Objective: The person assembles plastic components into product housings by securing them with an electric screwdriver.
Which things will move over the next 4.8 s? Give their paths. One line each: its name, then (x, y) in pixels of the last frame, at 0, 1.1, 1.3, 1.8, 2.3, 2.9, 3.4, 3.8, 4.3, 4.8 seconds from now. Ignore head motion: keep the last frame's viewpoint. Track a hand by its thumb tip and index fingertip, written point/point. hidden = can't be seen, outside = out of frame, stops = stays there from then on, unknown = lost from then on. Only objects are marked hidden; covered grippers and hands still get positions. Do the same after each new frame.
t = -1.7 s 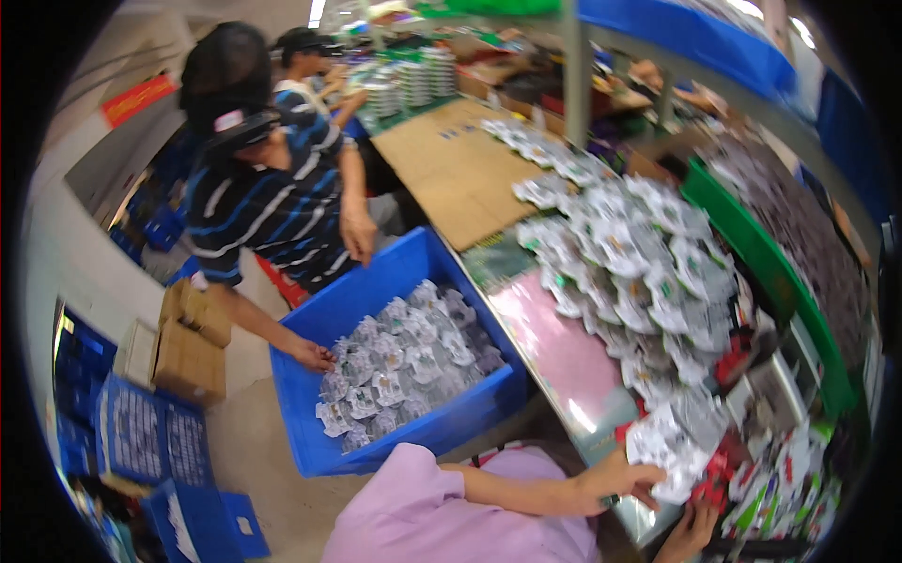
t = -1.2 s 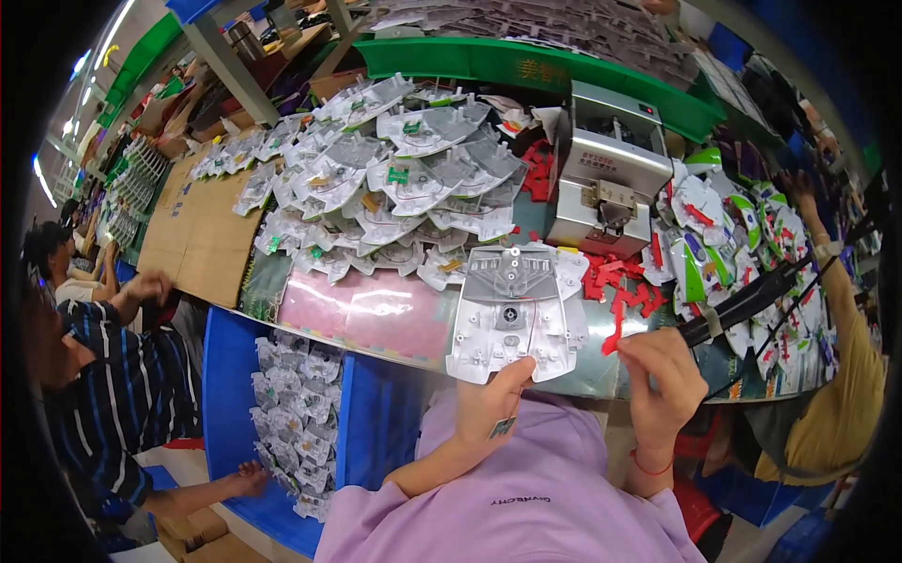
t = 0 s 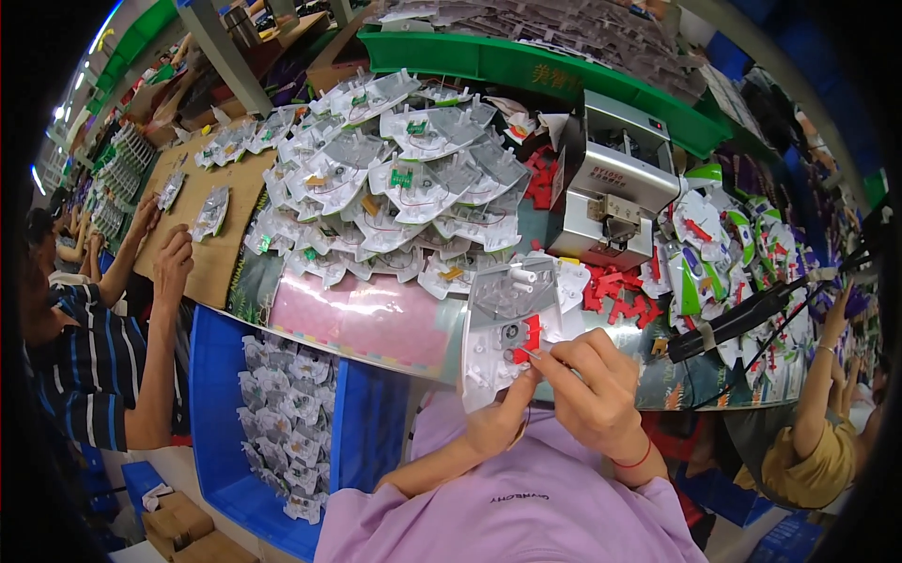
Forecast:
white and gray plastic housing: (510, 331) (548, 437) (539, 448) (527, 458) (516, 432) (530, 450) (521, 456) (520, 437) (527, 433) (534, 430)
red plastic lever: (528, 341) (538, 451) (527, 464) (518, 476) (506, 451) (521, 461) (508, 466) (510, 453) (527, 451) (535, 449)
red plastic lever: hidden (483, 331) (483, 331) (490, 344) (501, 362) (517, 439) (508, 443) (519, 424) (525, 428) (536, 427)
white plastic cover plate: (571, 283) (571, 283) (571, 283) (571, 283) (571, 283) (571, 283) (571, 283) (571, 283) (528, 284) (525, 276)
left hand: (529, 373)/(526, 352) (525, 437)/(539, 406) (516, 457)/(535, 428) (511, 473)/(538, 434) (491, 441)/(509, 402) (509, 454)/(533, 413) (495, 452)/(518, 414) (501, 439)/(524, 401) (513, 443)/(545, 409) (527, 441)/(557, 411)
right hand: (555, 381)/(548, 355) (607, 369)/(604, 355) (561, 352)/(550, 341) (490, 343)/(481, 337) (526, 357)/(520, 346) (534, 431)/(537, 423) (520, 438)/(518, 427) (527, 404)/(516, 393) (539, 327)/(541, 308) (545, 314)/(546, 304)

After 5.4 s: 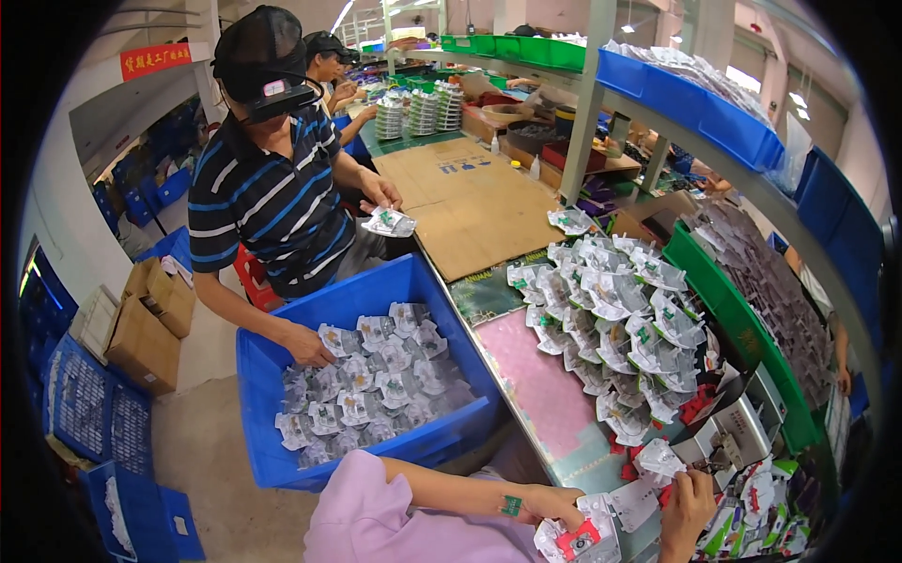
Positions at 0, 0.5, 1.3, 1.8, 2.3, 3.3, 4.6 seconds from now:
white and gray plastic housing: (581, 535) (616, 510) (635, 520) (640, 537) (643, 537) (638, 541) (623, 520)
red plastic lever: (567, 548) (605, 517) (631, 530) (637, 547) (638, 548) (629, 549) hidden
red plastic lever: (585, 531) (623, 494) (644, 509) (651, 525) (655, 526) (646, 529) (624, 507)
white plastic cover plate: (660, 462) (696, 508) (663, 532) (664, 549) (665, 552) (657, 551) (645, 532)
left hand: (570, 536)/(590, 535) (608, 502)/(625, 487) (635, 517)/(643, 510) (640, 532)/(658, 524) (646, 532)/(662, 527) (639, 535)/(652, 532) (626, 530)/(636, 512)
right hand: (674, 486)/(679, 473) (698, 530)/(715, 510) (666, 557)/(685, 532) (673, 559)/(684, 545) outside/(683, 554) outside/(669, 556) outside

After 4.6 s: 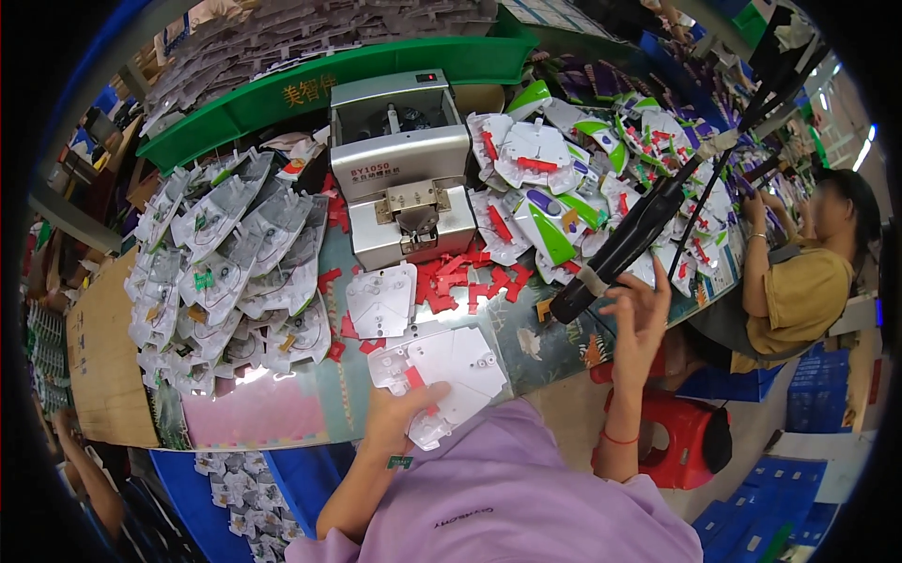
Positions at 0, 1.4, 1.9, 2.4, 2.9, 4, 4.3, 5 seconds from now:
white and gray plastic housing: (434, 383) (396, 349) (400, 358) (410, 356) (424, 361) (434, 351) (421, 352) (416, 346)
red plastic lever: (414, 377) (384, 353) (388, 353) (400, 350) (416, 353) (428, 344) (410, 345) (407, 338)
white plastic cover plate: (462, 372) (414, 334) (421, 340) (434, 340) (447, 347) (455, 340) (440, 334) (438, 327)
black electric screwdriver: (624, 242) (499, 142) (620, 271) (491, 210) (419, 167) (379, 240) (464, 147) (255, 327)
left hand: (448, 389)/(435, 353) (406, 358)/(387, 330) (415, 360)/(407, 334) (424, 359)/(419, 338) (438, 363)/(432, 336) (450, 355)/(446, 328) (433, 354)/(426, 332) (430, 344)/(423, 320)
right hand: (623, 296)/(653, 262) (414, 233)/(428, 240) (531, 280)/(493, 316) (429, 251)/(445, 235) (425, 250)/(431, 253) (442, 289)/(440, 259) (408, 194)/(421, 200) (461, 366)/(458, 333)

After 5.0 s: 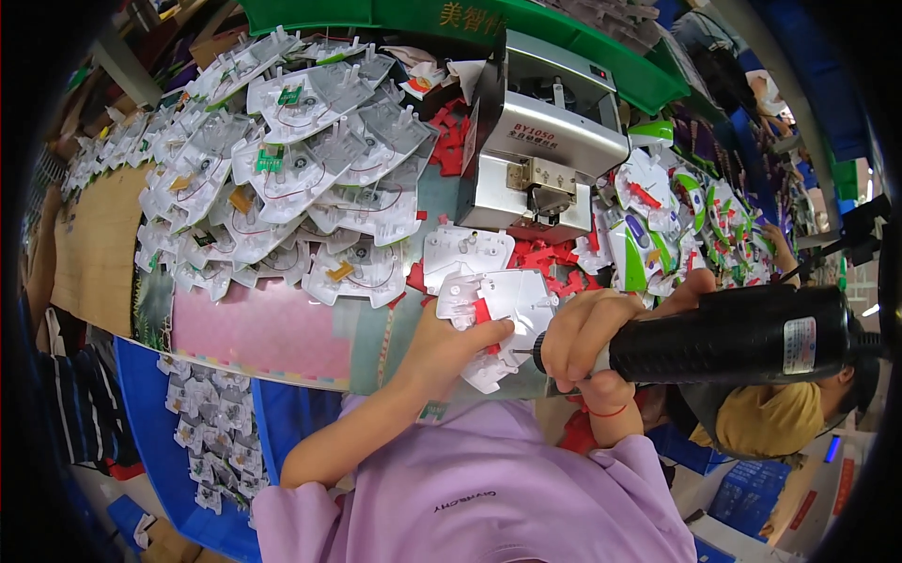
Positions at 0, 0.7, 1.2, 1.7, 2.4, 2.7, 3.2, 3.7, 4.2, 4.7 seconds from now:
white and gray plastic housing: (490, 324) (507, 333) (511, 321) (650, 247) (648, 192) stops
red plastic lever: (482, 311) (498, 316) (499, 314) (654, 236) hidden hidden hidden hidden hidden hidden
white plastic cover plate: (519, 312) (538, 325) (537, 310) (657, 252) (652, 181) stops
black electric screwdriver: (708, 338) (711, 482) (755, 391) (687, 356) (705, 285) stops
white and gray housing with wired circuit board: (310, 99) (310, 99) (310, 99) (310, 99) (310, 99) (310, 99) (316, 96) (403, 232) (513, 316) (499, 324)
left hand: (509, 327)/(501, 298) (525, 337)/(514, 300) (529, 332)/(510, 306) (658, 265)/(657, 230) (518, 318)/(541, 280) (383, 328)/(389, 302) (391, 363)/(400, 342) (422, 339)/(423, 264) (528, 380)/(524, 329) (515, 382)/(504, 352)
right hand: (625, 377)/(625, 345) (597, 450)/(750, 381) (621, 425)/(615, 400) (616, 345)/(622, 337) (671, 357)/(734, 364) (534, 296)/(525, 271) (326, 141)/(315, 133) (511, 297)/(493, 272) (568, 398)/(587, 366) (507, 375)/(524, 345)

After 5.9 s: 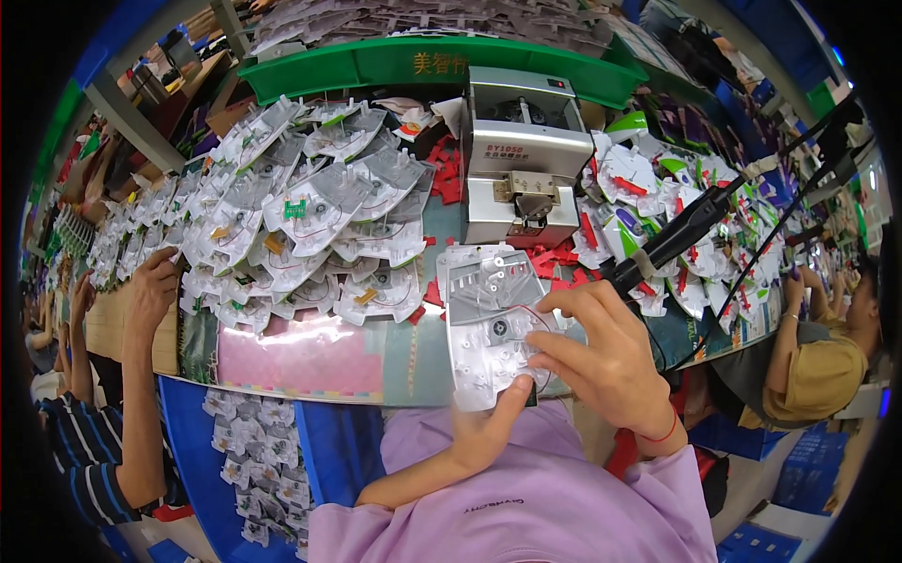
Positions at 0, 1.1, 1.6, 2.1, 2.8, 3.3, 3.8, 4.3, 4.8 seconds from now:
white and gray housing with wired circuit board: (493, 324) (504, 332) (495, 326) (492, 325) (403, 316) (425, 321) (436, 322) (456, 318) (467, 324)
red plastic lever: hidden hidden hidden hidden hidden (553, 287) (552, 298) (554, 317) (496, 336)
left hand: (521, 381)/(516, 359) (528, 388)/(527, 368) (514, 382)/(512, 360) (509, 379)/(506, 354) (446, 375)/(432, 344) (438, 364)/(440, 336) (445, 366)/(452, 343) (477, 366)/(462, 336) (486, 364)/(476, 350)
right hand: (543, 366)/(542, 341) (531, 384)/(529, 361) (547, 388)/(558, 367) (527, 415)/(538, 406) (548, 361)/(544, 346) (566, 298)/(558, 286) (564, 300)/(556, 290) (561, 336)/(565, 329) (536, 367)/(519, 347)

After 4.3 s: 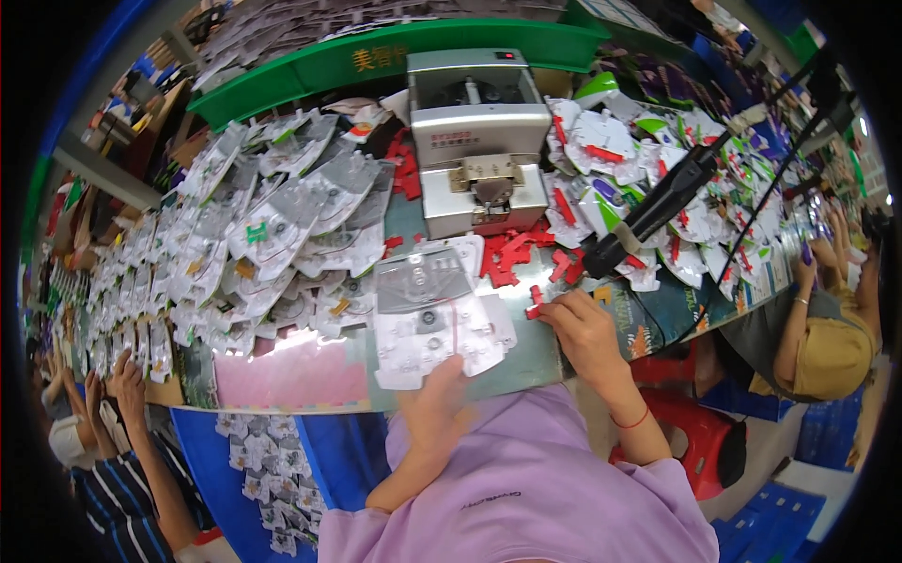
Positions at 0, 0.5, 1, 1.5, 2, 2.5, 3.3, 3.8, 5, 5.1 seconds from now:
white and gray housing with wired circuit board: (433, 317) (439, 324) (444, 325) (444, 327) (447, 342) (472, 422) (481, 423) (444, 416) (514, 423) (518, 421)
red plastic lever: (536, 303) (462, 337) (460, 341) (459, 343) (457, 357) (467, 434) (476, 439) (440, 439) (503, 442) (509, 442)
red plastic lever: hidden hidden hidden hidden hidden (416, 325) (416, 325) hidden (521, 410) (515, 412)
left hand: (456, 365)/(439, 335) (463, 363)/(452, 349) (468, 372)/(468, 366) (468, 369)/(463, 364) (454, 374)/(432, 345) (447, 432)/(448, 389) (457, 436)/(463, 398) (423, 435)/(427, 395) (488, 434)/(502, 396) (495, 431)/(509, 400)
right hand: (546, 323)/(548, 315) (510, 364)/(485, 347) (498, 378)/(482, 352) (497, 374)/(474, 356) (480, 386)/(463, 374) (484, 314)/(472, 304) (436, 335)/(440, 323) (381, 318)/(385, 308) (508, 413)/(508, 404) (511, 414)/(506, 408)

